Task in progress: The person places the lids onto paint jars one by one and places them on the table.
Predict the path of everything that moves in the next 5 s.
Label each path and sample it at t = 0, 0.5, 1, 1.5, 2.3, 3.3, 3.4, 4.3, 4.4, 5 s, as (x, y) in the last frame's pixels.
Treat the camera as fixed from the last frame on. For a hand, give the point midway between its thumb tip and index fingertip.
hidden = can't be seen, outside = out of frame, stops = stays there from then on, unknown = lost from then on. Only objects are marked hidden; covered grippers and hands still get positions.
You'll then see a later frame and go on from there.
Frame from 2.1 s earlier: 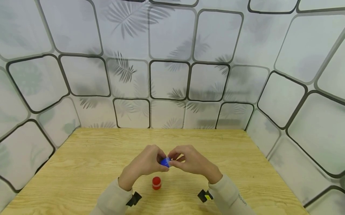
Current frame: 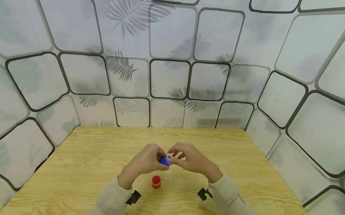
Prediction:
small blue paint jar with clear lid: (165, 161) (166, 161) (166, 162) (166, 162) (166, 161) (166, 161) (166, 161) (166, 161) (166, 161) (162, 155)
right hand: (168, 158) (168, 162) (168, 162) (168, 160) (168, 162) (168, 161) (168, 161) (168, 162) (168, 161) (176, 147)

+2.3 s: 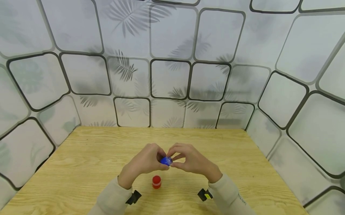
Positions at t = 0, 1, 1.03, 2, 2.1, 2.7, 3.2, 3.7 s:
small blue paint jar with clear lid: (166, 161) (166, 161) (166, 161) (166, 161) (166, 161) (163, 155) (164, 156) (170, 159)
right hand: (168, 162) (168, 161) (168, 161) (168, 162) (169, 161) (176, 147) (180, 149) (183, 154)

